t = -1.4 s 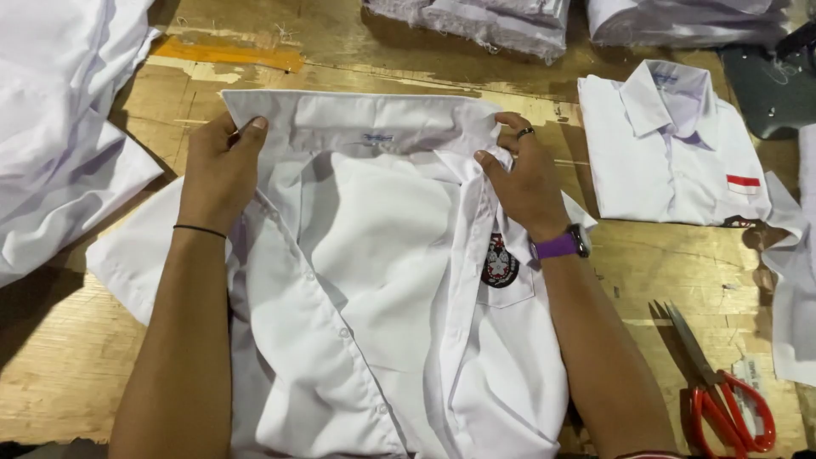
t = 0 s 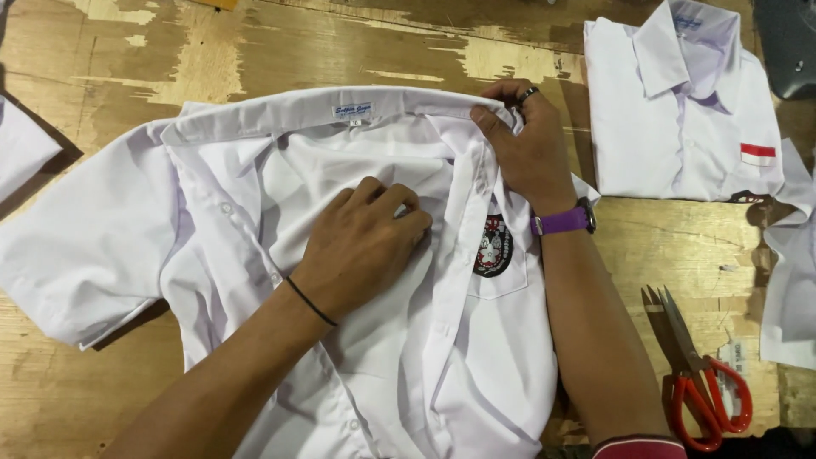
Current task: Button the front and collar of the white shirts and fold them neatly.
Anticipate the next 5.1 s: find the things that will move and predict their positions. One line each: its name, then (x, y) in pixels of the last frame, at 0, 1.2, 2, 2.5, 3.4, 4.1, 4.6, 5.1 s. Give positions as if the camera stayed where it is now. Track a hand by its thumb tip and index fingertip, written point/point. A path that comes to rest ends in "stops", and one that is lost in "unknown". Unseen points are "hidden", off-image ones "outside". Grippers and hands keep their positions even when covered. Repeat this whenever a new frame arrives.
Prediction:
left hand: (422, 227)/(414, 231) (453, 218)/(444, 217) (462, 274)/(468, 253) (460, 275)/(466, 267) (456, 273)/(464, 262) (430, 266)/(448, 245) (94, 100)/(92, 103) (184, 156)/(157, 122)
right hand: (478, 109)/(485, 98) (482, 110)/(492, 99) (483, 111)/(493, 101) (484, 111)/(493, 102) (551, 87)/(543, 89) (541, 86)/(535, 96) (554, 113)/(553, 104) (535, 118)/(539, 146)

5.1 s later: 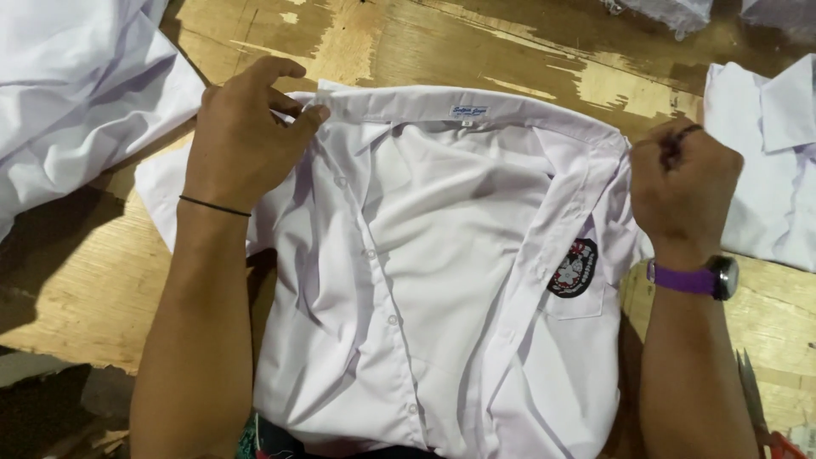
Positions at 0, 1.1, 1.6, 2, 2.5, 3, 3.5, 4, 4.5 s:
left hand: (319, 114)/(304, 80) (402, 125)/(390, 102) (448, 166)/(443, 143) (435, 179)/(456, 140) (449, 182)/(452, 134) (450, 183)/(452, 140) (440, 183)/(450, 143) (427, 439)/(434, 394) (438, 408)/(416, 377)
right hand: (654, 140)/(651, 168) (520, 196)/(525, 171) (503, 198)/(498, 190) (493, 202)/(488, 185) (492, 204)/(484, 184) (493, 204)/(485, 185) (534, 180)/(499, 165) (532, 176)/(531, 162) (539, 131)/(514, 129)

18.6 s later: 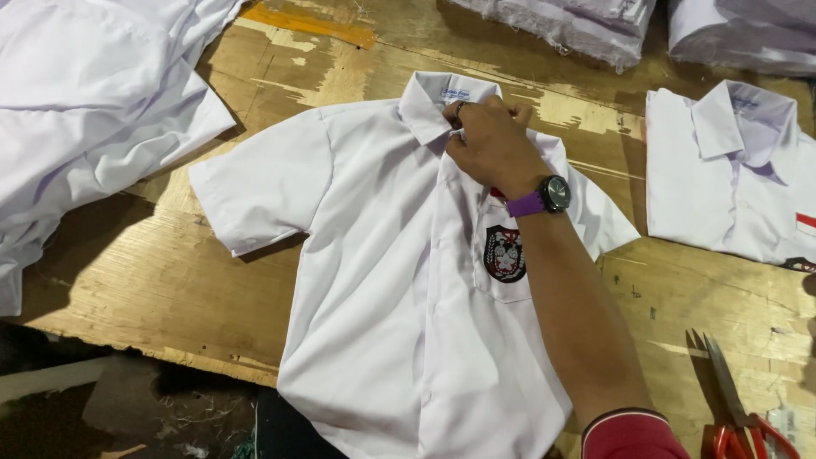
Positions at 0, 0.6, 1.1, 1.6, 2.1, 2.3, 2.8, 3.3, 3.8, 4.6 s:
white short-sleeved shirt with pocket badge: (427, 274) (430, 266) (432, 265) (452, 252) (467, 248) (473, 239) (476, 244) (476, 240) (478, 243) (478, 249)
right hand: (452, 141)/(447, 131) (458, 121)/(459, 118) (456, 126)/(458, 122) (624, 157)/(635, 147) (672, 191)/(665, 199) (729, 177)/(731, 183) (663, 215)/(699, 206) (717, 207)/(749, 203) (756, 192)/(733, 219) (739, 199)/(731, 192)

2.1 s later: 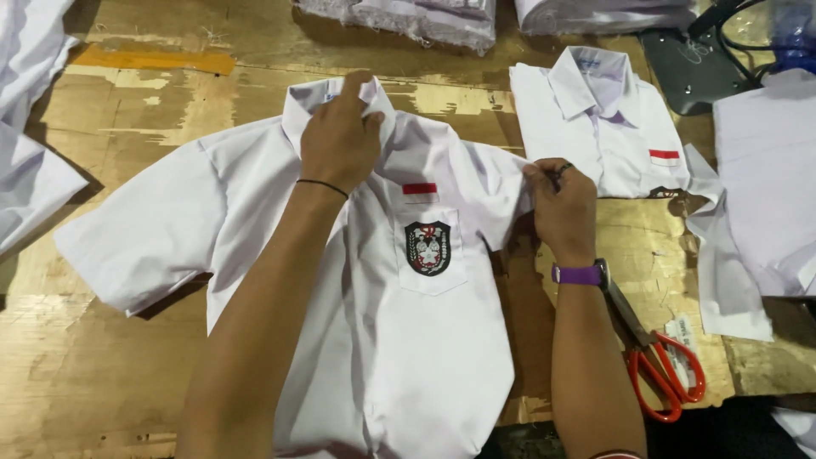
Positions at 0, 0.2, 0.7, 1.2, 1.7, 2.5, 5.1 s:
left hand: (372, 117)/(366, 78) (337, 100)/(341, 72) (364, 121)/(366, 93) (355, 122)/(363, 88) (356, 124)/(367, 87) (380, 137)/(403, 106) (383, 452)/(368, 423)
right hand: (531, 166)/(530, 173) (577, 141)/(581, 146) (526, 191)/(558, 173) (570, 171)/(594, 163) (594, 153)/(587, 179) (586, 160)/(579, 155) (327, 167)/(325, 127)

